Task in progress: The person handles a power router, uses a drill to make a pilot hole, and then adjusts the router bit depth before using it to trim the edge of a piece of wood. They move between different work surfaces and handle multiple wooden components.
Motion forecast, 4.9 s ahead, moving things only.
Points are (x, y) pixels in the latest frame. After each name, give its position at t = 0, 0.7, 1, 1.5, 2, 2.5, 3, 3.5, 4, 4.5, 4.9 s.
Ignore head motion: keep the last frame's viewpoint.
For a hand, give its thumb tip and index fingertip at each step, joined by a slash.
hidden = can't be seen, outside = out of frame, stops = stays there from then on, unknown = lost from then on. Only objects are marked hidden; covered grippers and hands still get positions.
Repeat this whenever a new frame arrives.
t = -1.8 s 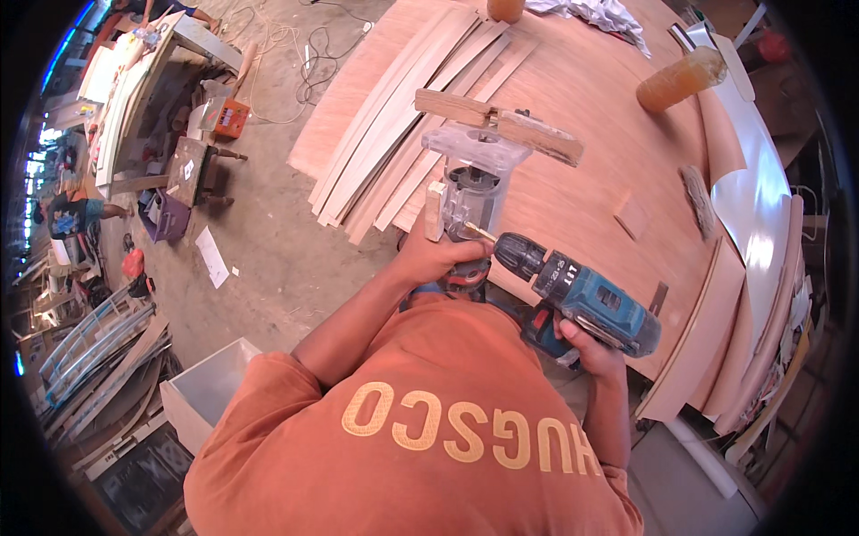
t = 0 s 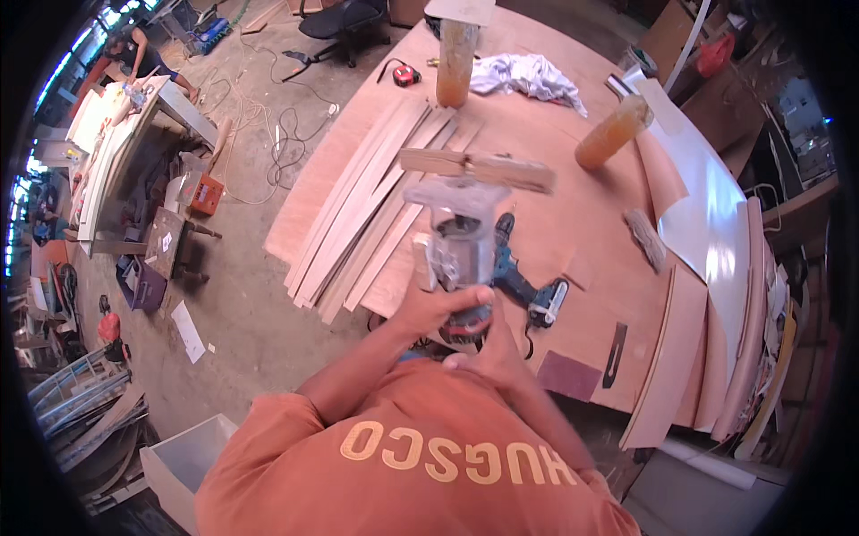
trim router with clear base and wooden fence: (463, 248) (489, 273) (478, 269) (465, 265) (449, 251) (465, 262) (453, 261) (457, 262) (451, 260) (456, 266) (460, 267)
blue cordless drill: (518, 279) (518, 279) (518, 279) (509, 271) (599, 351) (576, 360) (586, 354) (570, 356) (567, 357) (575, 359) (578, 360)
left hand: (483, 296)/(469, 251) (506, 321)/(491, 267) (494, 308)/(486, 270) (478, 297)/(480, 275) (465, 284)/(460, 262) (479, 298)/(473, 270) (474, 296)/(463, 261) (472, 297)/(468, 277) (468, 297)/(466, 278) (470, 302)/(468, 282) (474, 303)/(472, 279)
right hand: (443, 356)/(470, 287) (453, 361)/(490, 306) (448, 360)/(490, 301) (505, 286)/(517, 252) (579, 379)/(578, 342) (558, 392)/(555, 364) (572, 381)/(566, 348) (557, 386)/(554, 349) (553, 387)/(548, 350) (551, 383)/(553, 355) (558, 379)/(562, 355)

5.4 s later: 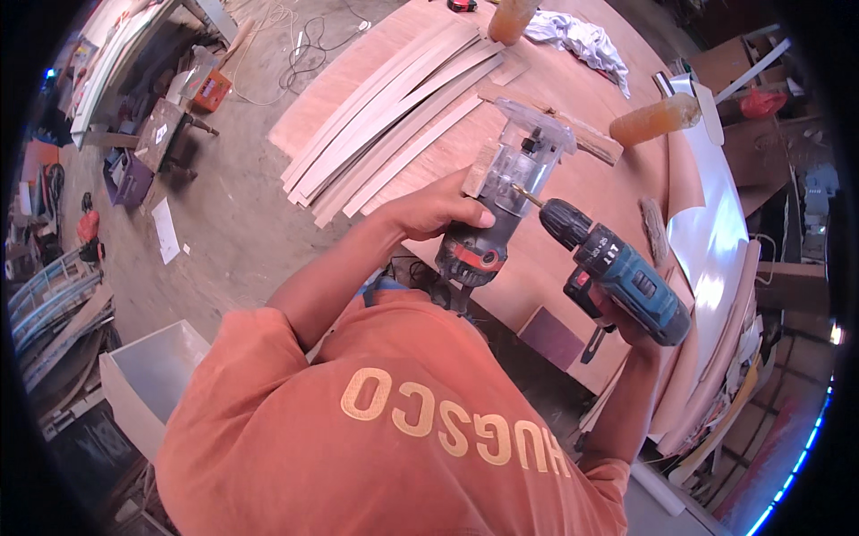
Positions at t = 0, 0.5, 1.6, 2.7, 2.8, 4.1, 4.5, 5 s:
trim router with clear base and wooden fence: (507, 188) (513, 194) (513, 191) (299, 213) (286, 219) (339, 175) (464, 187) (433, 192)
blue cordless drill: (620, 276) (626, 274) (617, 285) (542, 115) (535, 111) (542, 299) stops
left hand: (493, 219)/(512, 182) (482, 228)/(521, 168) (523, 226)/(519, 191) (302, 258)/(314, 201) (295, 260)/(305, 202) (336, 249)/(371, 144) (464, 253)/(422, 133) (445, 252)/(384, 141)
right hand: (591, 298)/(599, 276) (600, 289)/(611, 268) (603, 288)/(604, 258) (541, 131)/(554, 112) (541, 128)/(554, 109) (467, 11)/(520, 51) outside/(539, 33) outside/(493, 16)

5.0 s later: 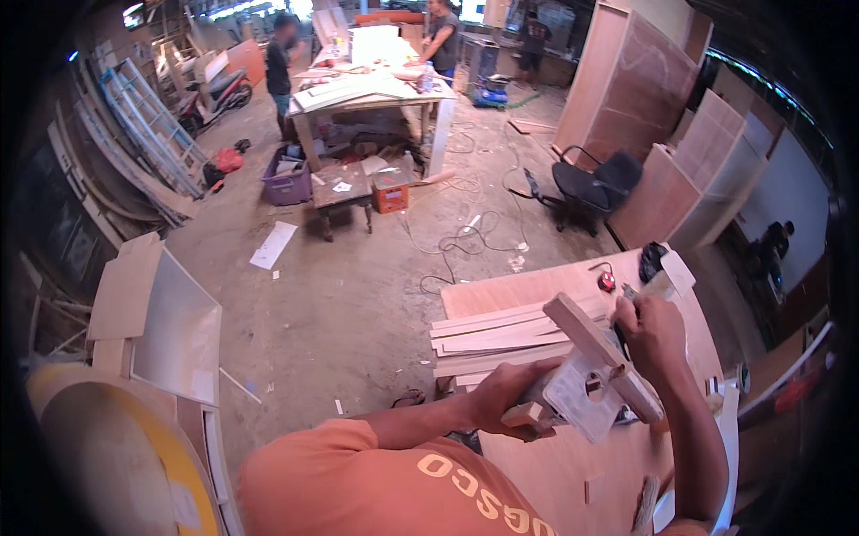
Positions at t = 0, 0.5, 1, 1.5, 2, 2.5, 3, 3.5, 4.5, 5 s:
trim router with clear base and wooden fence: (566, 395) (561, 389) (555, 380) (556, 357) (567, 349) (558, 345) (556, 339) (578, 352) (633, 345) (661, 375)
left hand: (548, 428)/(568, 361) (551, 424)/(568, 352) (546, 429)/(560, 369) (559, 402)/(565, 339) (555, 400)/(560, 323) (535, 378)/(561, 333) (523, 365)/(574, 345) (552, 364)/(602, 349) (621, 365)/(635, 304) (688, 352)/(688, 339)
right hand: (622, 301)/(634, 326) (622, 290)/(635, 312) (618, 287)/(628, 310) (619, 269)/(631, 287) (629, 269)/(644, 291) (645, 283)/(656, 302) (669, 305)/(663, 304) (687, 356)/(676, 359) (561, 421)/(604, 377) (582, 420)/(633, 400)

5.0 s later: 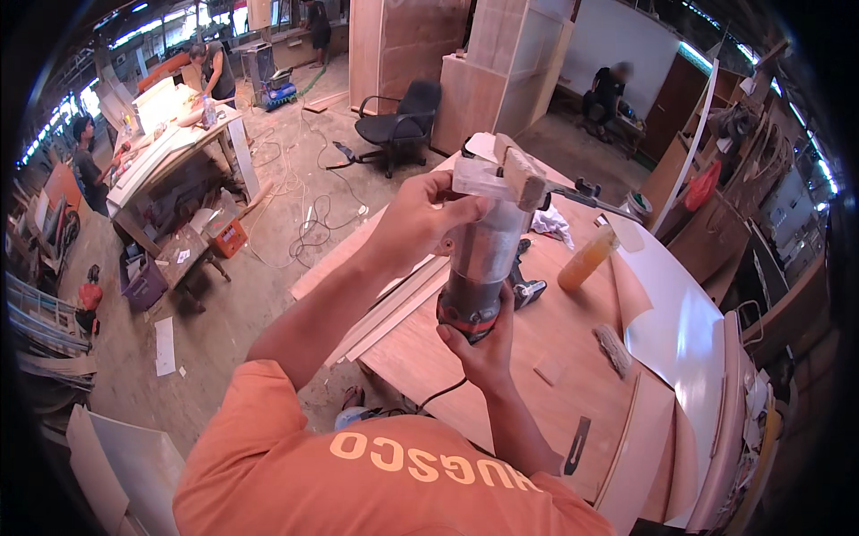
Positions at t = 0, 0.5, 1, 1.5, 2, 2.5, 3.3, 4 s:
trim router with clear base and wooden fence: (487, 241) (505, 255) (484, 257) (458, 259) (470, 260) stops
left hand: (486, 204)/(491, 193) (514, 212)/(517, 203) (460, 312)/(462, 229) (472, 312)/(474, 271) (482, 313)/(483, 272) (485, 314)/(486, 274) (485, 320)/(487, 282) (483, 322)/(486, 284)
right hand: (439, 326)/(487, 279) (453, 333)/(505, 284) (442, 337)/(491, 288) (609, 220)/(624, 204) (575, 221)/(574, 226) (577, 218)/(575, 225) (584, 227)/(578, 230) (582, 229)/(578, 232)

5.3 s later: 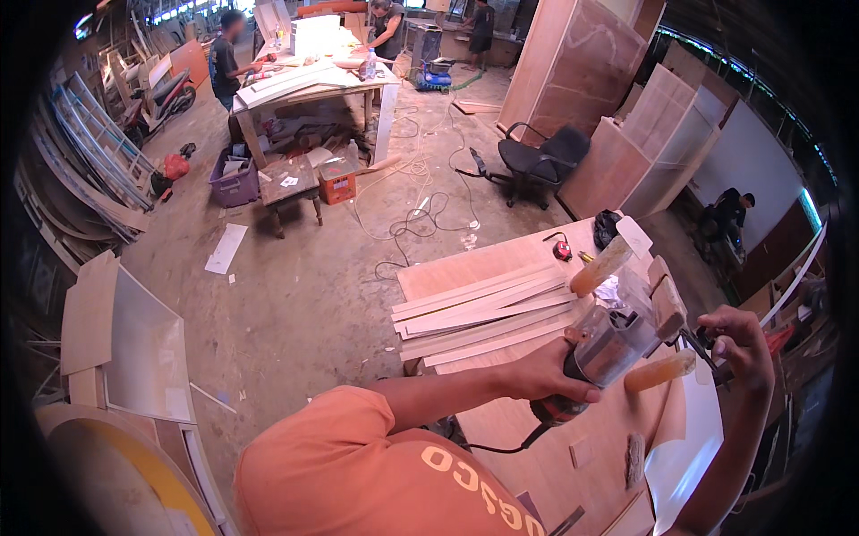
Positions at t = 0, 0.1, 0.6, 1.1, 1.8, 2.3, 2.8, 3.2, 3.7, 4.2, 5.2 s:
trim router with clear base and wooden fence: (611, 346) (611, 347) (608, 346) (570, 348) (356, 351) (245, 364) (231, 373) (251, 375) (260, 376) (255, 373) (270, 377)
left hand: (596, 398)/(606, 361) (596, 399)/(605, 361) (598, 393)/(602, 355) (555, 400)/(567, 361) (344, 397)/(354, 363) (226, 393)/(241, 381) (210, 396)/(230, 379) (226, 396)/(253, 377) (236, 393)/(263, 381) (228, 388)/(254, 380) (238, 399)/(257, 380)
right hand: (715, 350)/(712, 325) (716, 344)/(717, 323) (699, 327)/(720, 335) (673, 330)/(689, 344) (430, 347)/(459, 362) (287, 360)/(307, 374) (275, 376)/(300, 397) (297, 396)/(312, 416) (308, 397)/(323, 419) (304, 391)/(325, 411) (321, 411)/(334, 412)

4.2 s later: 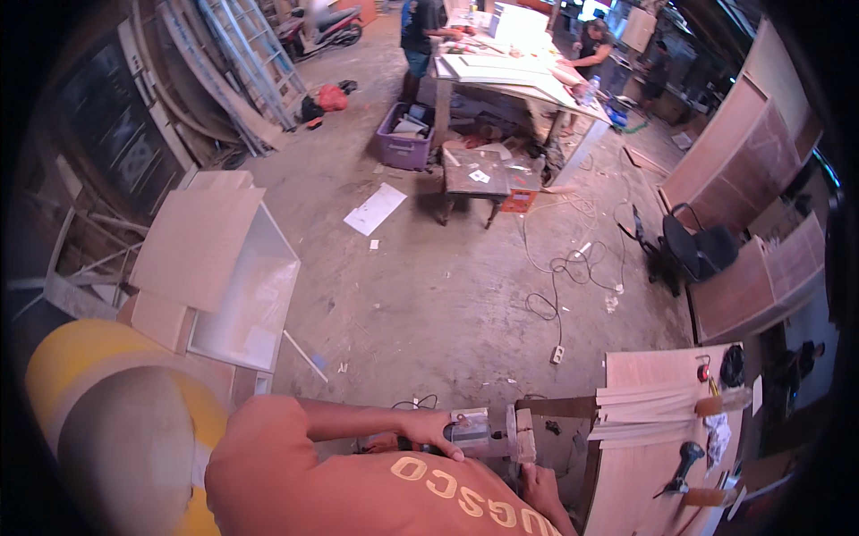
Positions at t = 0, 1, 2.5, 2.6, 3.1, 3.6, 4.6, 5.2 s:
trim router with clear base and wooden fence: (472, 431) (479, 433) (479, 428) (475, 425) (486, 432) (481, 404) (606, 398) (611, 407)
left hand: (464, 459)/(469, 438) (460, 465)/(465, 435) (463, 457)/(466, 433) (461, 456)/(458, 434) (470, 463)/(453, 435) (476, 434)/(462, 410) (578, 446)/(595, 404) (589, 470)/(610, 408)
right hand: (524, 462)/(525, 477) (521, 476)/(524, 475) (517, 470)/(520, 463) (516, 468)/(522, 454) (524, 465)/(524, 460) (546, 427)/(549, 431) (694, 376)/(683, 349) (686, 368)/(676, 342)

